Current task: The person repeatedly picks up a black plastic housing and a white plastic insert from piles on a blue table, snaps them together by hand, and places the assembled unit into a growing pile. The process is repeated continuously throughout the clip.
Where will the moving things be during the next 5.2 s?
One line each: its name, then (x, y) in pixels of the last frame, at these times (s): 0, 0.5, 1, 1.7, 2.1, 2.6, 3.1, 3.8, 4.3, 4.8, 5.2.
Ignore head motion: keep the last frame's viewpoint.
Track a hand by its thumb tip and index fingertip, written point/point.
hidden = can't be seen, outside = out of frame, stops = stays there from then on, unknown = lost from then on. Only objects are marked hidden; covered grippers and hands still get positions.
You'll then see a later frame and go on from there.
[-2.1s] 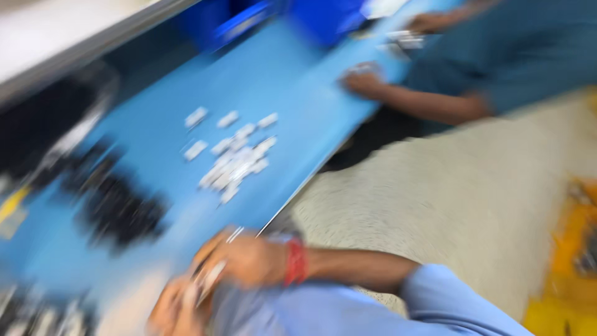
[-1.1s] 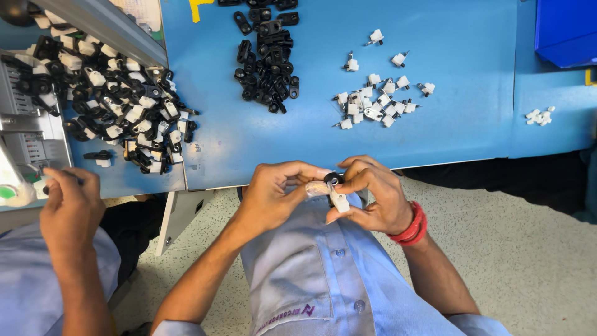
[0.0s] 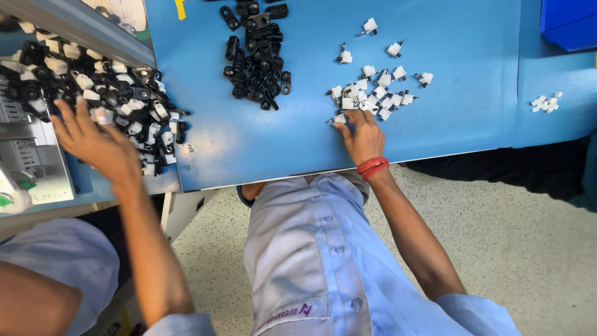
black plastic housing: hidden (265, 93) (275, 134) (289, 176) (301, 167) (306, 162) (320, 175) (328, 160) (319, 154) (321, 168) (326, 153)
white plastic insert: (340, 119) (306, 138) (300, 138) (304, 173) (305, 164) (313, 171) (332, 170) (339, 167) (329, 163) (327, 181) (330, 168)
left hand: (107, 116)/(93, 94) (278, 105)/(276, 96) (274, 149)/(273, 125) (285, 154)/(304, 172) (297, 177)/(285, 169) (304, 171)/(306, 161) (307, 175)/(311, 169) (312, 167)/(317, 162) (310, 160)/(314, 155) (296, 165)/(312, 157) (315, 161)/(320, 150)
right hand: (337, 122)/(348, 112) (312, 144)/(317, 131) (300, 144)/(301, 133) (315, 169)/(303, 164) (317, 167)/(303, 149) (308, 184)/(314, 159) (320, 180)/(340, 162) (321, 174)/(345, 159) (319, 177)/(336, 159) (318, 198)/(328, 172) (317, 183)/(331, 156)

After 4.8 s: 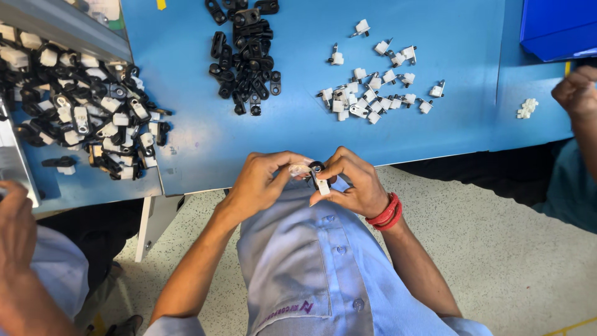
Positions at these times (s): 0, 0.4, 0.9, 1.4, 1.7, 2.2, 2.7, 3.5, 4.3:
black plastic housing: (316, 171) (321, 155) (328, 145) (256, 127) hidden hidden hidden hidden hidden
white plastic insert: (323, 185) (325, 171) (326, 160) (268, 129) hidden hidden hidden hidden hidden
black plastic housing: hidden hidden (261, 107) (261, 107) (261, 107) (286, 126) (307, 175) (312, 168) (289, 174)
white plastic insert: hidden hidden hidden hidden hidden (321, 125) (323, 162) (321, 164) (308, 166)
left hand: (289, 167)/(307, 159) (308, 163)/(314, 151) (310, 156)/(312, 141) (261, 144)/(251, 127) (157, 122)/(131, 93) (279, 134)/(286, 118) (298, 167)/(304, 157) (305, 180)/(303, 170) (297, 183)/(289, 176)
right hand: (313, 202)/(323, 176) (311, 186)/(327, 159) (309, 177)/(333, 153) (305, 164)/(314, 123) (351, 108)/(360, 82) (321, 133)/(330, 122) (324, 167)/(328, 155) (327, 172)/(327, 157) (315, 173)/(309, 160)

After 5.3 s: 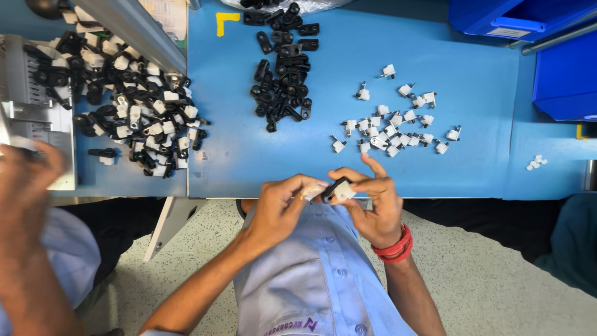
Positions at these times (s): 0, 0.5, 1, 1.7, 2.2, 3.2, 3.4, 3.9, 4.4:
black plastic housing: (333, 189) (336, 178) (332, 196) (346, 182) (351, 179) (205, 108) hidden hidden hidden
white plastic insert: (343, 191) (347, 186) (334, 215) (345, 200) (350, 194) (208, 108) hidden hidden hidden
black plastic housing: hidden hidden hidden hidden hidden hidden (290, 112) (302, 102) (244, 148)
small bunch of white inserts: (417, 97) (417, 97) (417, 97) (417, 97) (417, 97) (417, 97) (417, 97) (392, 106) (361, 103)
bunch of white inserts: (434, 140) (434, 140) (434, 140) (434, 140) (434, 140) (401, 135) (370, 127) (368, 135) (368, 135)
left hand: (313, 198)/(320, 189) (312, 182)/(323, 181) (313, 189)/(320, 194) (333, 185)/(338, 178) (329, 183)/(339, 167) (209, 112)/(191, 88) (291, 126)/(299, 108) (313, 114)/(310, 103) (237, 149)/(232, 140)
right hand: (334, 194)/(355, 185) (332, 189)/(353, 183) (319, 230)/(334, 204) (328, 212)/(351, 188) (331, 206)/(356, 182) (411, 133)/(411, 124) (383, 135)/(386, 122) (385, 103)/(388, 97) (367, 73)/(383, 57)

